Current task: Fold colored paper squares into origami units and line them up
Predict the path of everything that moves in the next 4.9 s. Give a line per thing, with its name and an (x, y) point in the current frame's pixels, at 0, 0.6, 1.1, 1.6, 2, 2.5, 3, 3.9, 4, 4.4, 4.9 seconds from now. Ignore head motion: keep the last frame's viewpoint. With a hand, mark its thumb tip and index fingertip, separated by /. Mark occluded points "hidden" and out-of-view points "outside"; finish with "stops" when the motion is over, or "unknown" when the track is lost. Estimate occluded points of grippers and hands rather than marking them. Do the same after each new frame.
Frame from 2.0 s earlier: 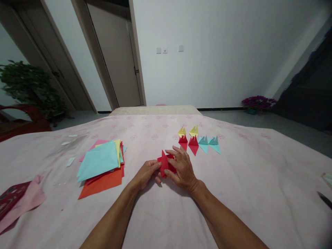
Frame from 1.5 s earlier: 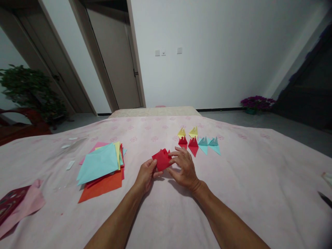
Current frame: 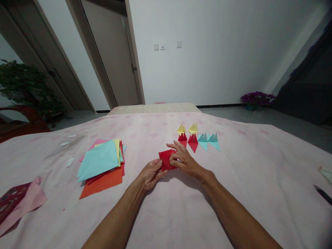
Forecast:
red origami paper: (167, 160) (164, 154) (164, 153) (165, 154) (162, 156) (163, 159) (166, 159) (168, 160) (168, 159) (166, 157) (164, 159)
left hand: (165, 160)/(168, 158) (162, 156)/(163, 155) (163, 158)/(163, 153) (166, 161)/(164, 155) (168, 161)/(166, 154) (170, 161)/(169, 158) (169, 162)/(168, 157) (168, 162)/(168, 157) (167, 161)/(167, 156) (161, 155)/(159, 149) (168, 166)/(159, 150)
right hand: (171, 162)/(171, 164) (169, 161)/(168, 157) (170, 161)/(165, 159) (172, 158)/(169, 153) (170, 159)/(171, 152) (170, 157)/(170, 159) (173, 152)/(171, 150) (175, 148)/(173, 154) (176, 147)/(172, 152) (172, 154)/(168, 156) (171, 158)/(170, 162)

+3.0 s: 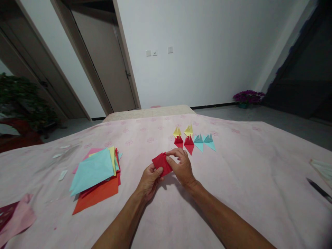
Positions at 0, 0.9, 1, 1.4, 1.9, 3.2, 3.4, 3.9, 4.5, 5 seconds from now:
red origami paper: (162, 164) (164, 165) (163, 164) (161, 162) (160, 165) (159, 167) (160, 169) stops
left hand: (165, 167)/(164, 161) (163, 167)/(164, 162) (163, 166)/(163, 161) (156, 160)/(154, 154) (164, 171)/(154, 155) (156, 164)/(157, 161) (157, 164)/(159, 163) stops
right hand: (168, 156)/(166, 155) (170, 152)/(168, 159) (170, 151)/(167, 156) (167, 158)/(163, 161) (166, 163)/(165, 167) (164, 164)/(161, 166) (163, 164)/(163, 169) (163, 163)/(165, 169) (163, 163)/(164, 170) (162, 164)/(162, 171)

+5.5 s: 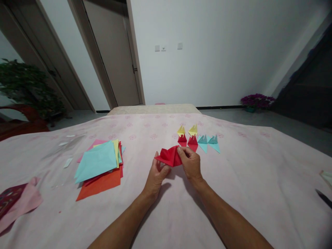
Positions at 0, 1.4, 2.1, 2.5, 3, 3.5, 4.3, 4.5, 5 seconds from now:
red origami paper: (170, 156) (159, 156) (161, 156) (160, 156) (161, 155) (163, 154) (166, 160) (166, 160) (169, 165)
left hand: (170, 164)/(162, 150) (158, 159)/(161, 157) (159, 159)/(163, 158) (158, 159)/(162, 158) (159, 161)/(163, 160) (158, 160)/(163, 158) (160, 159)/(164, 161) (160, 159)/(165, 161) (165, 161)/(164, 160)
right hand: (179, 148)/(176, 150) (165, 161)/(165, 163) (165, 160)/(165, 164) (165, 161)/(165, 163) (164, 162)/(163, 166) (165, 162)/(162, 160) (170, 154)/(171, 154) (170, 153)/(174, 145) (171, 153)/(173, 145)

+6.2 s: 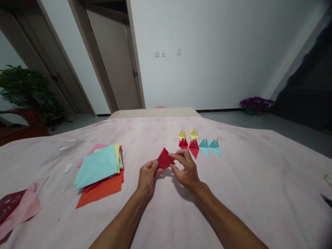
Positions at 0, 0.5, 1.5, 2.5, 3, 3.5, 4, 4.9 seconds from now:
red origami paper: (165, 159) (164, 159) (166, 162) (166, 161) (168, 162) (167, 163) (167, 163) (167, 166)
left hand: (160, 161)/(161, 161) (159, 160)/(161, 162) (163, 162)/(163, 163) (163, 164)/(164, 165) (167, 165)/(169, 163) (167, 166)/(168, 164) (166, 165)/(166, 163) (168, 166)/(168, 166)
right hand: (173, 163)/(169, 154) (172, 165)/(169, 161) (172, 161)/(173, 162) (173, 165)/(170, 163) (171, 165)/(169, 166) (171, 163)/(169, 163) (172, 160)/(171, 159) (172, 162)/(170, 164)

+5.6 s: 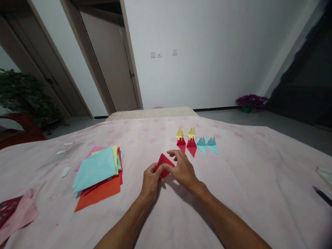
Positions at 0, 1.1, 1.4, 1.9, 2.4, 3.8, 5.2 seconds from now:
red origami paper: (164, 165) (162, 160) (162, 160) (162, 159) (163, 160) (162, 159) (169, 171)
left hand: (165, 165)/(166, 167) (161, 161)/(162, 155) (161, 161)/(162, 155) (160, 160)/(161, 154) (161, 163)/(162, 157) (164, 165)/(164, 159) (168, 168)/(168, 173)
right hand: (167, 163)/(168, 155) (162, 170)/(164, 151) (162, 171)/(165, 150) (164, 166)/(164, 166) (166, 165)/(165, 169) (168, 163)/(164, 162) (169, 158)/(168, 162)

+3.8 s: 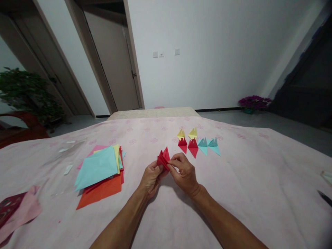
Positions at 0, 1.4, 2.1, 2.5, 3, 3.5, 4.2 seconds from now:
red origami paper: (164, 159) (171, 171) (174, 166) (169, 166) (166, 163) (165, 173) (165, 176)
left hand: (165, 165)/(166, 160) (170, 169)/(169, 173) (175, 172)/(173, 179) (166, 165)/(165, 171) (162, 164)/(162, 163) (157, 171)/(163, 170) (160, 178)/(164, 172)
right hand: (170, 164)/(166, 163) (171, 158)/(170, 162) (177, 153)/(176, 157) (169, 159)/(169, 161) (169, 164)/(167, 165) (171, 170)/(166, 172) (172, 174)/(164, 171)

